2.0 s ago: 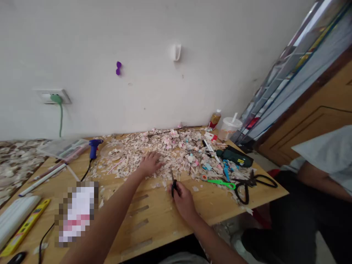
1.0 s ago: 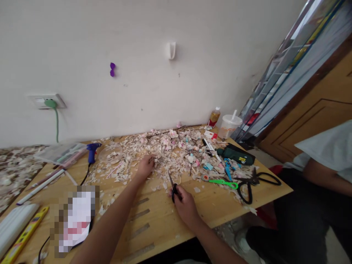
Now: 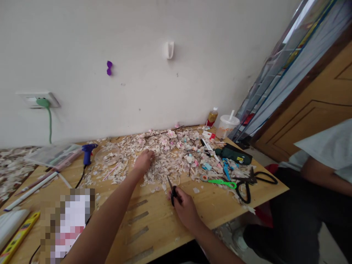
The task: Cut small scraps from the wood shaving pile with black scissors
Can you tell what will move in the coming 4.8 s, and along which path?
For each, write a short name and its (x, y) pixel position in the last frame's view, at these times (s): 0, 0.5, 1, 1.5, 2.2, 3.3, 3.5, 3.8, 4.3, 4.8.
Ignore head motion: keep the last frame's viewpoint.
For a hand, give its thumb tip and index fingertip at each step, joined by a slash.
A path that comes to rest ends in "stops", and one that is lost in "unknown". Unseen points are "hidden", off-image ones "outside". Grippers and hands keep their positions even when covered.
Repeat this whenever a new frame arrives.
left hand: (153, 156)/(155, 156) (161, 157)/(159, 152) (155, 145)/(156, 140) (159, 154)/(158, 153) (150, 128)/(148, 134) (151, 158)/(151, 151) (150, 150)/(151, 151) (145, 143)/(141, 139) (149, 145)/(148, 150) (155, 141)/(157, 137)

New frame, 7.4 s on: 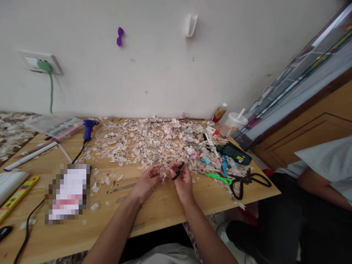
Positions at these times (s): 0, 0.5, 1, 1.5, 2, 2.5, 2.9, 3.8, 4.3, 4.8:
small black-handled scissors: (178, 170) (163, 172) (159, 175) (159, 175) (162, 172) (160, 174) stops
small pale shaving scrap: (164, 175) (153, 166) (148, 164) (150, 166) (149, 164) (151, 164) (149, 163) (151, 165) (152, 167) (150, 165)
left hand: (165, 175)/(163, 166) (150, 167)/(148, 165) (146, 165)/(143, 164) (150, 166)/(146, 165) (147, 164)/(145, 162) (151, 166)/(149, 164) (149, 165)/(145, 161) (152, 166)/(153, 168) stops
right hand: (172, 170)/(177, 165) (163, 179)/(164, 171) (161, 182)/(161, 176) (162, 181)/(161, 178) (163, 178)/(162, 175) (162, 181)/(162, 181) stops

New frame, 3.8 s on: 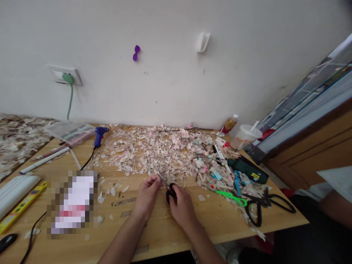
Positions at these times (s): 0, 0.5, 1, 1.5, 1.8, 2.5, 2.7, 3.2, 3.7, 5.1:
left hand: (161, 178)/(161, 181) (162, 179)/(160, 180) (160, 178)/(159, 181) (157, 178)/(158, 176) (157, 178)/(159, 176) (155, 176)/(155, 174) (158, 177)/(158, 175) (157, 178)/(157, 174) (159, 178)/(158, 175) (155, 178)/(154, 168)

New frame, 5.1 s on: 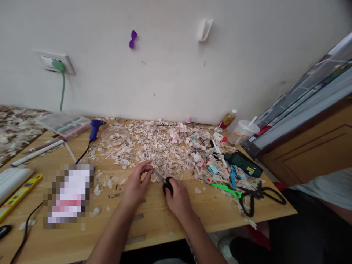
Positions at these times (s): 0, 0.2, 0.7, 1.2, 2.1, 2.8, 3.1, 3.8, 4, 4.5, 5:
small black-handled scissors: (164, 181) (165, 181) (164, 181) (164, 181) (165, 182) (166, 181) (167, 178) (167, 179) (173, 177) (172, 176) (172, 173)
small pale shaving scrap: (152, 166) (153, 167) (153, 170) (157, 171) (156, 171) (155, 170) (155, 168) (156, 169) (155, 171) (129, 143) (112, 121)
left hand: (151, 171)/(151, 162) (152, 171)/(153, 162) (154, 170)/(150, 168) (157, 172)/(157, 171) (156, 172)/(155, 170) (156, 170)/(154, 168) (155, 170)/(153, 166) (157, 171)/(154, 168) (157, 172)/(153, 168) (131, 141)/(127, 138) (107, 125)/(111, 125)
right hand: (169, 189)/(166, 184) (170, 188)/(167, 184) (167, 188)/(167, 187) (167, 189)/(167, 186) (167, 189)/(167, 187) (168, 187)/(166, 184) (168, 186)/(167, 183) (171, 185)/(168, 182) (173, 183)/(172, 178) stops

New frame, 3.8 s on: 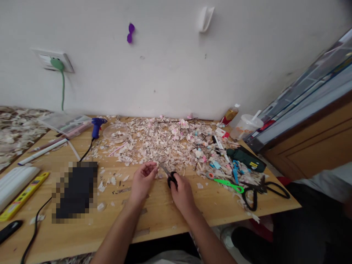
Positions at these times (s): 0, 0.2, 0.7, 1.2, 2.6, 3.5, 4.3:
small black-handled scissors: (169, 175) (175, 173) (174, 172) (173, 169) (173, 169) (185, 171) (180, 167)
small pale shaving scrap: (158, 166) (157, 167) (130, 140) (113, 119) hidden hidden hidden
left hand: (159, 167)/(156, 165) (159, 168)/(155, 165) (132, 138)/(128, 136) (108, 123)/(112, 123) (120, 137)/(118, 126) (156, 134)/(156, 127) (158, 126)/(155, 130)
right hand: (173, 181)/(170, 177) (175, 179)/(174, 174) (174, 178)/(173, 173) (174, 176)/(173, 172) (175, 176)/(173, 175) (182, 172)/(178, 170) (178, 174)/(174, 173)

